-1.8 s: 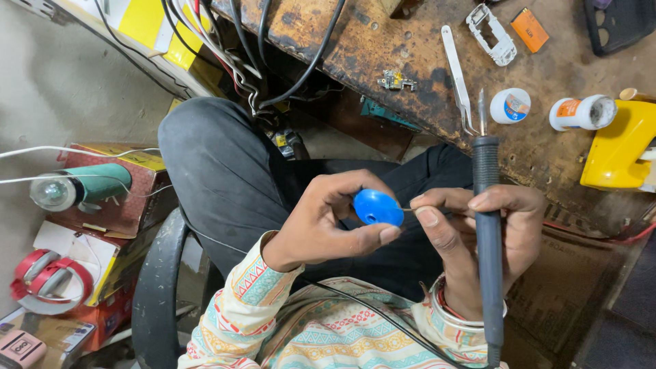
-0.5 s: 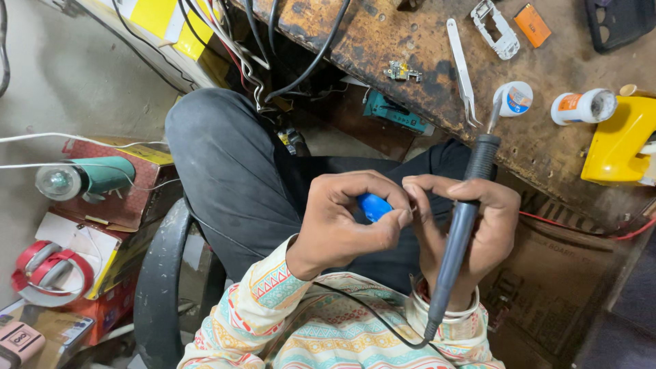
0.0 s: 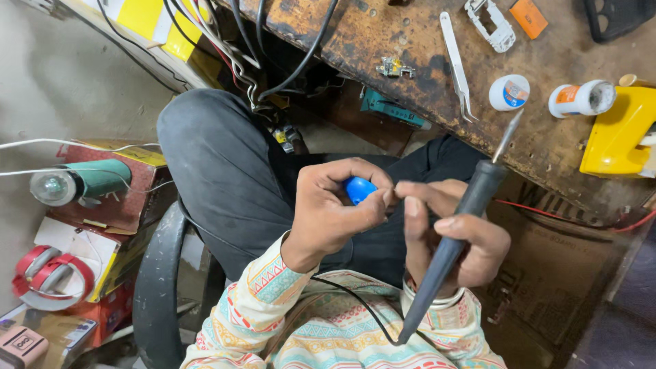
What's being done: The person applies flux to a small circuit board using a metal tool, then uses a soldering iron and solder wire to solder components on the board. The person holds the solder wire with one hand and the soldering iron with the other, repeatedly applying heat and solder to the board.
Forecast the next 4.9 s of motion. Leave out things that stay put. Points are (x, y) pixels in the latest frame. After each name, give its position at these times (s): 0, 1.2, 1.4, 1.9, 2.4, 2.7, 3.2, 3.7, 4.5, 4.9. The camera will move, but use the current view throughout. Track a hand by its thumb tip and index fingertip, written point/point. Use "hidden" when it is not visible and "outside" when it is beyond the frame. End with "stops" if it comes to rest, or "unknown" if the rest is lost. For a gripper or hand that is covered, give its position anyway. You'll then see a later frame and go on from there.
grey soldering iron: (458, 228) (448, 235) (450, 210) (462, 209) (464, 208) (486, 199) (476, 160) (589, 143) (481, 166) (482, 162)
blue solder wire spool: (362, 192) (356, 195) (354, 190) (364, 191) (377, 188) (380, 175) (385, 111) (387, 108) stops
left hand: (385, 195)/(386, 195) (379, 195)/(380, 194) (375, 191)/(377, 192) (376, 187)/(384, 183) (376, 206)/(383, 161) (372, 196)/(382, 167) (375, 138)/(397, 98) (376, 135)/(398, 99) (378, 129)/(398, 93) (379, 142)/(399, 94)
right hand: (411, 206)/(452, 221) (400, 217)/(440, 240) (401, 195)/(434, 211) (425, 183)/(457, 196) (413, 194)/(457, 196) (450, 191)/(489, 181) (467, 147)/(488, 131) (617, 160)/(574, 155) (444, 146)/(465, 132) (447, 142)/(464, 130)

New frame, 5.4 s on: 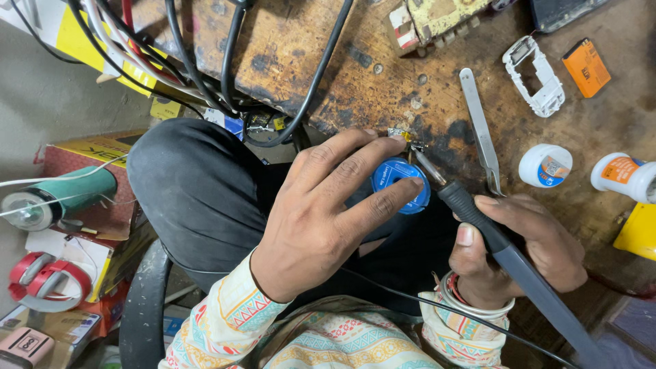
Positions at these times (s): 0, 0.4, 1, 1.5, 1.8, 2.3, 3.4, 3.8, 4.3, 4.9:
left hand: (386, 220)/(415, 181) (383, 219)/(412, 182) (384, 220)/(412, 182) (382, 214)/(411, 182) (380, 213)/(411, 181) (382, 216)/(411, 182) (382, 210)/(409, 183) stops
right hand: (469, 221)/(491, 200) (467, 222)/(493, 198) (466, 221)/(489, 199) (461, 221)/(484, 199) (461, 220)/(485, 197) (463, 222)/(485, 199) (460, 220)/(482, 200) (458, 223)/(480, 202) stops

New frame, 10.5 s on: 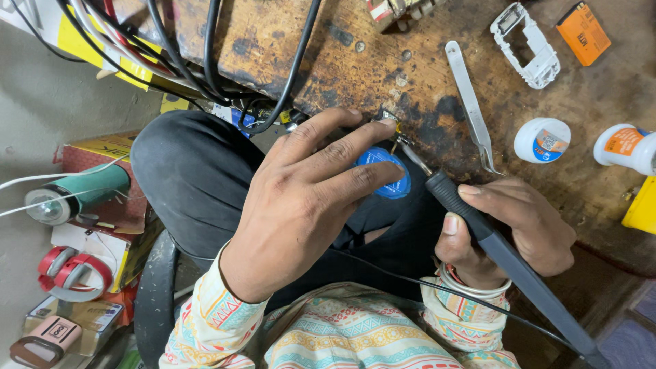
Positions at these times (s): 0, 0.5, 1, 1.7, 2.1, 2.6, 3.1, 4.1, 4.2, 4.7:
grey soldering iron: (501, 251) (499, 251) (499, 252) (509, 256) (498, 252) (497, 253) (497, 253) (515, 256) stops
left hand: (363, 200)/(392, 170) (365, 199)/(391, 171) (362, 201)/(390, 176) (363, 198)/(393, 180) (357, 196)/(392, 174) (364, 193)/(391, 174) (365, 196)/(391, 178) (366, 202)/(395, 181) (368, 202)/(395, 183) (373, 188)/(405, 164)
right hand: (452, 210)/(474, 187) (451, 212)/(473, 188) (451, 211)/(473, 189) (461, 219)/(487, 192) (451, 211)/(473, 189) (449, 210)/(471, 190) (450, 211)/(471, 191) (470, 219)/(497, 189) (474, 218)/(501, 190) (477, 215)/(501, 189)

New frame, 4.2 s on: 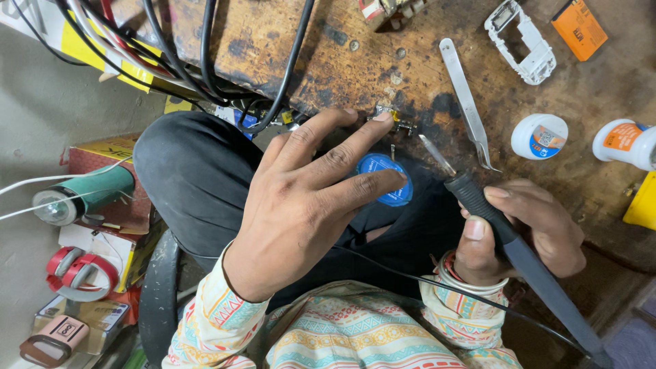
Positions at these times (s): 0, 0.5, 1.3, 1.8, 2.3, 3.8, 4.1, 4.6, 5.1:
grey soldering iron: (520, 255) (519, 252) (535, 247) (526, 246) (513, 248) (509, 249) (511, 250) (516, 249) (518, 248)
blue solder wire spool: (385, 179) (393, 168) (397, 167) (397, 169) (395, 169) (393, 172) stops
left hand: (368, 200)/(396, 181) (373, 187)/(405, 162) (376, 188)/(408, 161) (378, 189)/(409, 161) (378, 192)/(407, 161) (376, 191)/(405, 163) (372, 191)/(404, 164) (369, 196)/(403, 171) (371, 195)/(401, 169)
right hand: (476, 216)/(503, 188) (478, 212)/(502, 186) (470, 201)/(489, 176) (462, 206)/(484, 177) (453, 198)/(480, 175) (454, 201)/(476, 178) (454, 202)/(479, 178) (456, 203)/(482, 177) (459, 202)/(486, 177)

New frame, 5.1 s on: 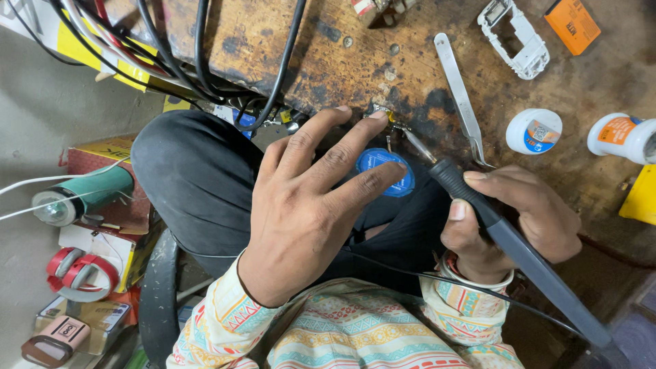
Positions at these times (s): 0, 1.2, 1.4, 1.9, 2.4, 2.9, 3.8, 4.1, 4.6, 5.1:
grey soldering iron: (515, 245) (550, 224) (557, 220) (558, 221) (560, 228) (549, 252) (516, 248) (514, 248) (511, 248) (522, 249)
blue solder wire spool: (385, 172) (132, 109) (170, 17) (275, 102) (340, 154) (385, 190) (380, 185) stops
left hand: (367, 194)/(397, 167) (174, 123)/(124, 84) (179, 35)/outside outside outside (365, 210)/(394, 186) (371, 201)/(388, 179) (370, 202)/(389, 179) (371, 200)/(389, 179) (361, 196)/(395, 180)
right hand: (455, 199)/(482, 174) (527, 197)/(527, 149) (528, 187)/(527, 140) (528, 184)/(523, 144) (533, 194)/(521, 149) (473, 189)/(494, 166) (461, 190)/(485, 169) (457, 188)/(482, 168) (455, 188)/(478, 167) (465, 190)/(488, 169)

